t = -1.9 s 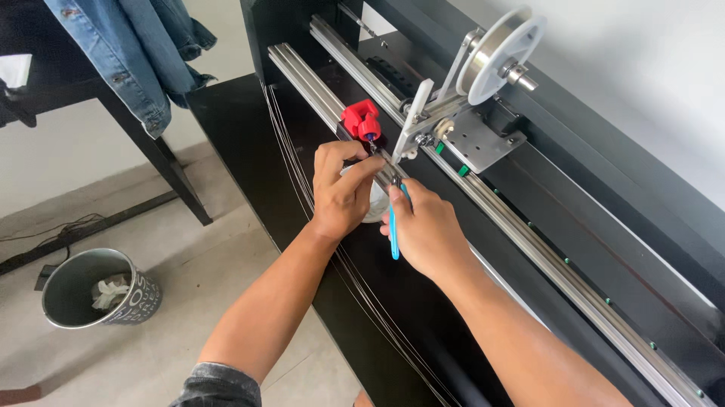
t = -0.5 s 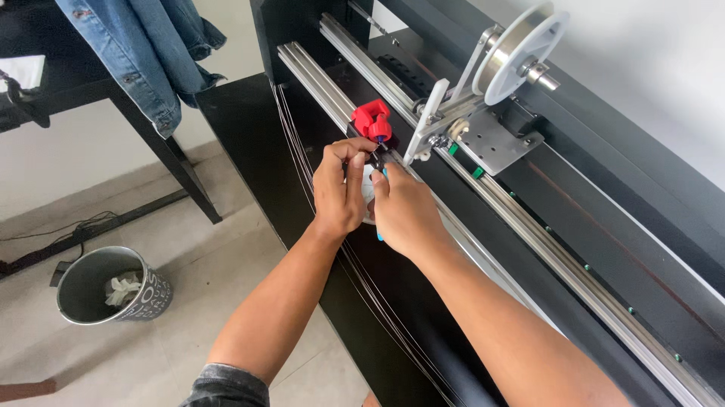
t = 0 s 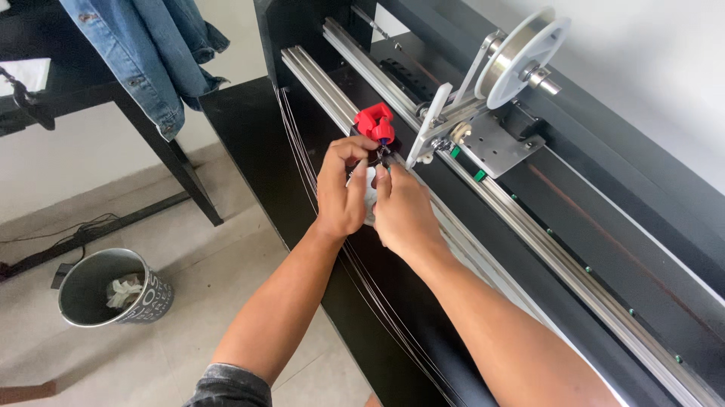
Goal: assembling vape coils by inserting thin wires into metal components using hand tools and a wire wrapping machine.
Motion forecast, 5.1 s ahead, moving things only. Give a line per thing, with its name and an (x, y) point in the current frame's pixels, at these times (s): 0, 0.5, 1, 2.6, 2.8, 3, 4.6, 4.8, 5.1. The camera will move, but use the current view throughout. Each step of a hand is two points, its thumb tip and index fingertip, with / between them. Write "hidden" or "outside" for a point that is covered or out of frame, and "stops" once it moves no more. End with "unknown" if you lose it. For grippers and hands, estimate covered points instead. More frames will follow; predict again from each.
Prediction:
blue-handled flush cutters: (383, 165) (385, 193) (394, 173) hidden outside stops
left hand: (358, 159)/(366, 156) (383, 146)/(387, 146) (386, 145)/(391, 147) unknown
right hand: (385, 164)/(376, 190) (396, 174)/(368, 192) (393, 189)/(403, 204) outside outside outside unknown

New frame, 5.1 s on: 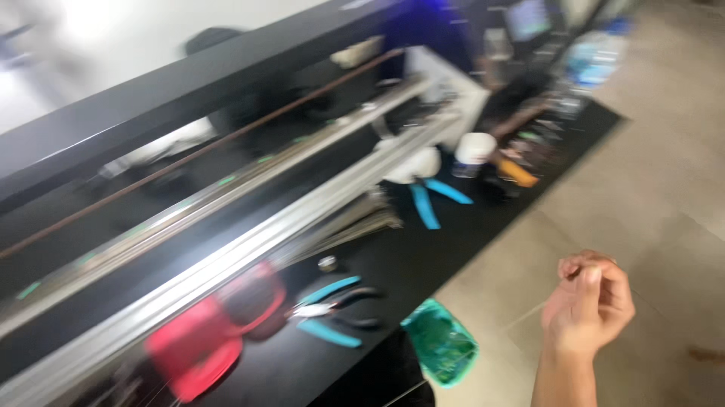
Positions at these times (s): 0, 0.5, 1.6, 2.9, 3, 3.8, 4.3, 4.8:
right hand: (591, 275)/(583, 284) outside outside outside outside outside outside outside

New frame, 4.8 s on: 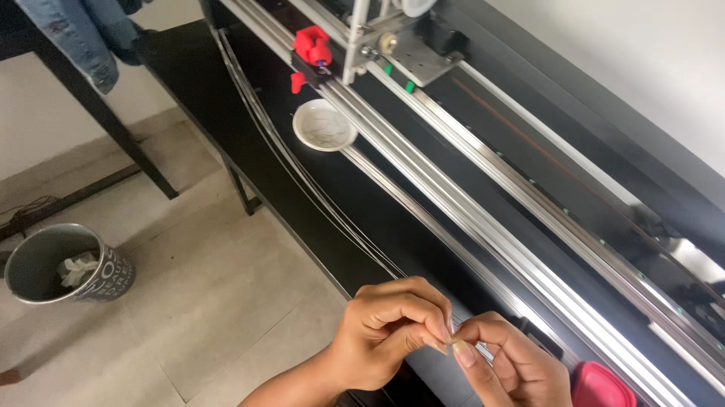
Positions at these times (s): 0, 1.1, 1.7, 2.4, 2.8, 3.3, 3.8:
long thin steel wire: (452, 340) (379, 201) (372, 197) (641, 339) outside outside outside
left hand: (438, 329)/(447, 337) (319, 93)/(327, 63) (323, 105)/(332, 65) (583, 311)/(588, 300) outside outside outside
right hand: (458, 347)/(453, 352) (371, 110)/(375, 115) (363, 109)/(366, 111) (693, 372)/(697, 375) outside outside outside

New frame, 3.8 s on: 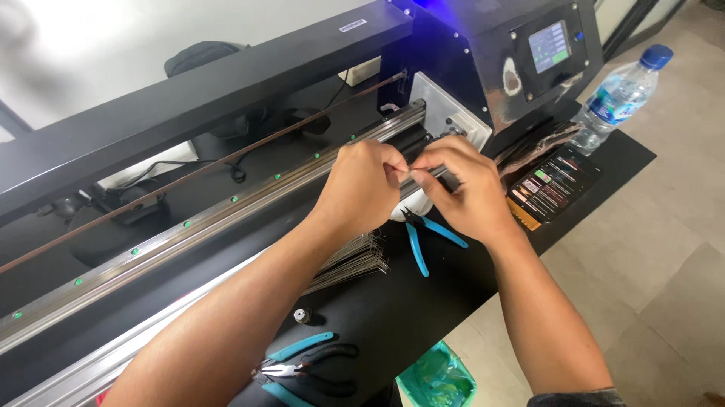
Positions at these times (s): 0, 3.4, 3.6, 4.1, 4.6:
long thin steel wire: (409, 171) (430, 167) stops
left hand: (390, 172)/(403, 175) (258, 285)/(249, 241) (379, 189)/(384, 165) (415, 166)/(423, 166) (420, 164)/(429, 166)
right hand: (410, 172)/(411, 165) (435, 158)/(428, 157) (435, 159)/(432, 158) (435, 164)/(434, 158) (444, 163)/(442, 168)

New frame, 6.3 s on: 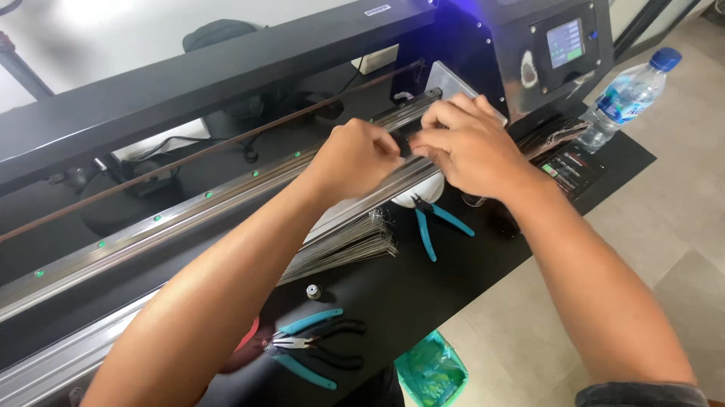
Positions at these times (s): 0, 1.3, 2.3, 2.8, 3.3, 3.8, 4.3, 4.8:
long thin steel wire: (407, 151) (370, 173) (305, 206) (208, 267) (240, 253) hidden hidden hidden
left hand: (393, 159)/(397, 158) (347, 183)/(357, 180) (284, 218)/(292, 214) (189, 275)/(194, 271) (217, 267)/(224, 253) (323, 207)/(326, 212) (343, 194)/(345, 191) (347, 189)/(350, 183)
right hand: (420, 145)/(425, 152) (424, 148)/(418, 152) (558, 70)/(576, 47) (538, 60)/(569, 47) (543, 52)/(567, 46) (550, 39)/(569, 50) (546, 38)/(567, 49) (543, 38)/(566, 48)

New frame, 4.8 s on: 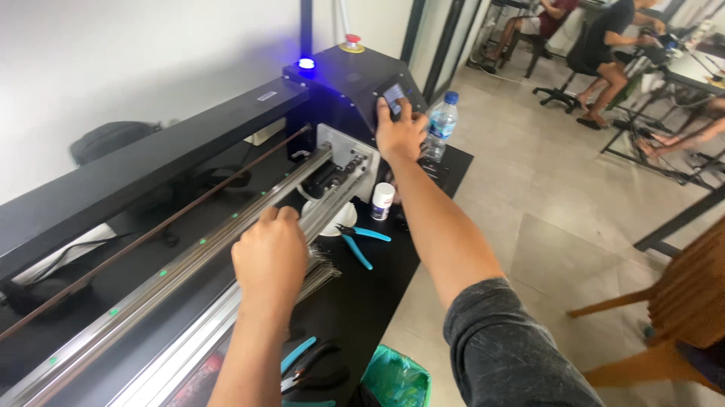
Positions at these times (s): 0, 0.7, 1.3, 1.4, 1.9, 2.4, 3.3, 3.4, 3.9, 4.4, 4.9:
left hand: (289, 231)/(288, 227) (285, 230)/(287, 226) (286, 230)/(286, 225) (286, 231)/(288, 226) (285, 231)/(284, 226) (284, 232)/(284, 226) (284, 236)/(286, 223) (285, 237)/(286, 224) (291, 238)/(289, 223) (299, 234)/(295, 220) (306, 229)/(300, 216)

